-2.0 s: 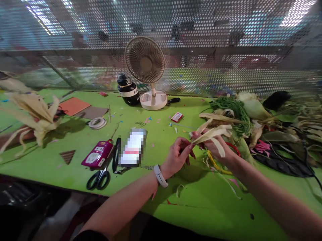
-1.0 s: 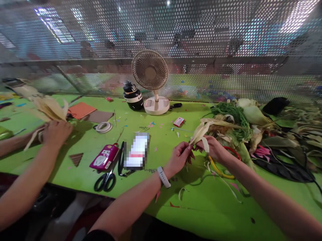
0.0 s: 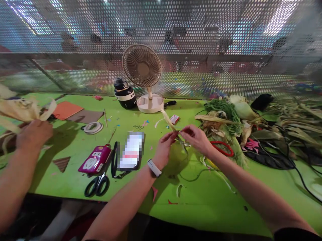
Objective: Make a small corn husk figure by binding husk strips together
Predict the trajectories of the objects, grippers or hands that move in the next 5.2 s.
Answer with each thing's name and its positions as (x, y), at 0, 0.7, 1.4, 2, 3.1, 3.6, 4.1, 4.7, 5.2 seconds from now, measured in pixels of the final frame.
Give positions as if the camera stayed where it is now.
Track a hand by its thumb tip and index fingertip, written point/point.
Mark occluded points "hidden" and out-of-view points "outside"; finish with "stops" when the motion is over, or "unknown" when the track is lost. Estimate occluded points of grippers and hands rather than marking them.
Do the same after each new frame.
bundle of thin corn husk strips: (170, 123) (166, 121) (177, 125) (189, 129) (193, 126) (194, 127) (196, 127) (193, 127) (188, 124)
left hand: (178, 134)/(177, 133) (173, 131)/(173, 130) (183, 137)/(182, 138) (190, 142)/(189, 140) (189, 143)/(187, 140) (190, 143)/(188, 140) (190, 144)/(188, 141) (191, 143)/(188, 142) (188, 140)/(186, 144)
right hand: (181, 134)/(181, 133) (180, 142)/(180, 144) (186, 139)/(183, 137) (190, 131)/(194, 132) (194, 126)/(200, 118) (196, 124)/(202, 119) (198, 123)/(204, 114) (195, 126)/(191, 122) (193, 128)/(192, 128)

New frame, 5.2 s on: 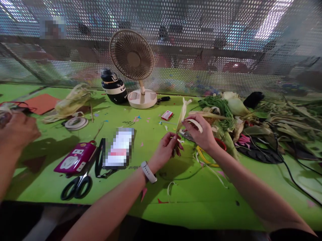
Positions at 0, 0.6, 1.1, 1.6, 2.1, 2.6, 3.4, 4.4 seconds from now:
bundle of thin corn husk strips: (181, 119) (169, 120) (154, 116) (184, 121) (182, 133) (177, 138) (179, 134) (186, 133)
left hand: (180, 136)/(179, 140) (170, 130)/(168, 139) (163, 127)/(163, 134) (178, 134)/(176, 140) (184, 141)/(182, 144) (183, 141)/(181, 147) (187, 143)/(188, 150) (181, 143)/(179, 139)
right hand: (185, 123)/(185, 123) (178, 130)/(179, 132) (175, 141)/(173, 143) (184, 123)/(186, 124) (185, 129)/(182, 130) (175, 138)/(175, 137) (189, 116)/(190, 122) (187, 131)/(184, 133)

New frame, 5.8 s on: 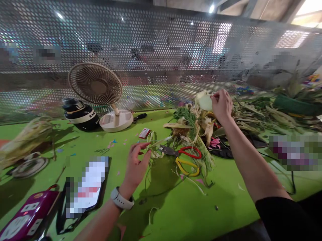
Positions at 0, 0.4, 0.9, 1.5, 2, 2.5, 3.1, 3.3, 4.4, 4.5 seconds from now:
large pale green corn husk bunch: (204, 102) (211, 88) (173, 124) (190, 126) (184, 126) (175, 139) (174, 140) (173, 139) (167, 134) (172, 132)
left hand: (150, 149)/(150, 144) (169, 132)/(169, 128) (172, 141)/(168, 133) (184, 147)/(176, 137) (173, 141)/(174, 136) unknown
right hand: (212, 98)/(213, 98) (221, 86)/(220, 88) (180, 152)/(173, 152) (184, 130)/(182, 127) (176, 138)/(174, 134) (172, 146)/(174, 147) (171, 147)/(173, 145) (171, 147)/(173, 145) (173, 144)/(172, 140) (173, 145)/(174, 144)

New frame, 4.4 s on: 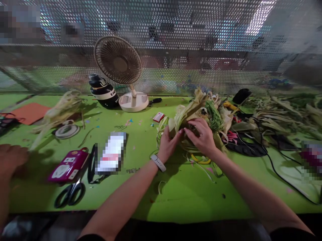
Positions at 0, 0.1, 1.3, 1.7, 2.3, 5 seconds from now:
large pale green corn husk bunch: (186, 115) (190, 114) (175, 129) (175, 128) (172, 125) (177, 127)
left hand: (182, 131)/(178, 125) (184, 134)/(179, 128) (157, 124)/(172, 122) (154, 122)/(166, 120) (180, 130)/(180, 126) (159, 121)/(159, 117)
right hand: (187, 129)/(187, 124) (187, 130)/(187, 129) (186, 139)/(190, 143) (189, 134)/(191, 137) (188, 132)/(192, 134) (183, 140)/(180, 135)

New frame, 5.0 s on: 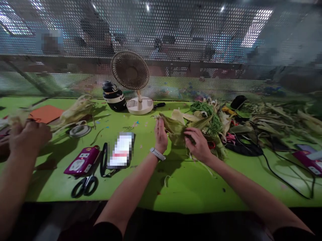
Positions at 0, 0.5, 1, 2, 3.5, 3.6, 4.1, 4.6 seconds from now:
large pale green corn husk bunch: (181, 127) (183, 125) (190, 128) (193, 118) (177, 144) (178, 145) (195, 130) (188, 127)
left hand: (166, 122)/(165, 118) (185, 130)/(184, 127) (185, 130)/(183, 126) (195, 135)/(185, 120) (195, 156)/(189, 155) (194, 154)/(191, 158) (197, 144)/(194, 134) (193, 137)/(193, 129)
right hand: (187, 139)/(184, 134) (184, 135)/(189, 131) (201, 126)/(203, 125) (192, 122)/(191, 121) unknown

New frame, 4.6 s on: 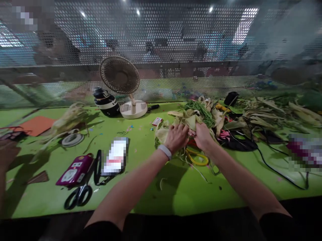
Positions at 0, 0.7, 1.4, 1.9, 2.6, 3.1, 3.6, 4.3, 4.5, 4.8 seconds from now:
large pale green corn husk bunch: (182, 127) (179, 122) (183, 110) stops
broad green corn husk leaf: hidden hidden (197, 112) (172, 129) (164, 135) (170, 146) (175, 138) (162, 115) (165, 114) (165, 113)
left hand: (187, 137)/(187, 129) (189, 137)/(196, 136) (200, 126)/(196, 122) (174, 143)/(174, 144) (162, 138)/(161, 138) (165, 135)/(162, 136) (160, 121)/(157, 123) (160, 116)/(159, 120) (162, 118)/(160, 123) (168, 125)/(164, 131)
right hand: (190, 119)/(195, 126) (196, 132)/(199, 131) (198, 116)/(196, 115) (180, 122)/(176, 119) (165, 137)/(164, 138) (175, 143)/(173, 143) (177, 134)/(178, 136) (161, 124)/(164, 123) (164, 123)/(168, 123) (164, 122)/(168, 123)

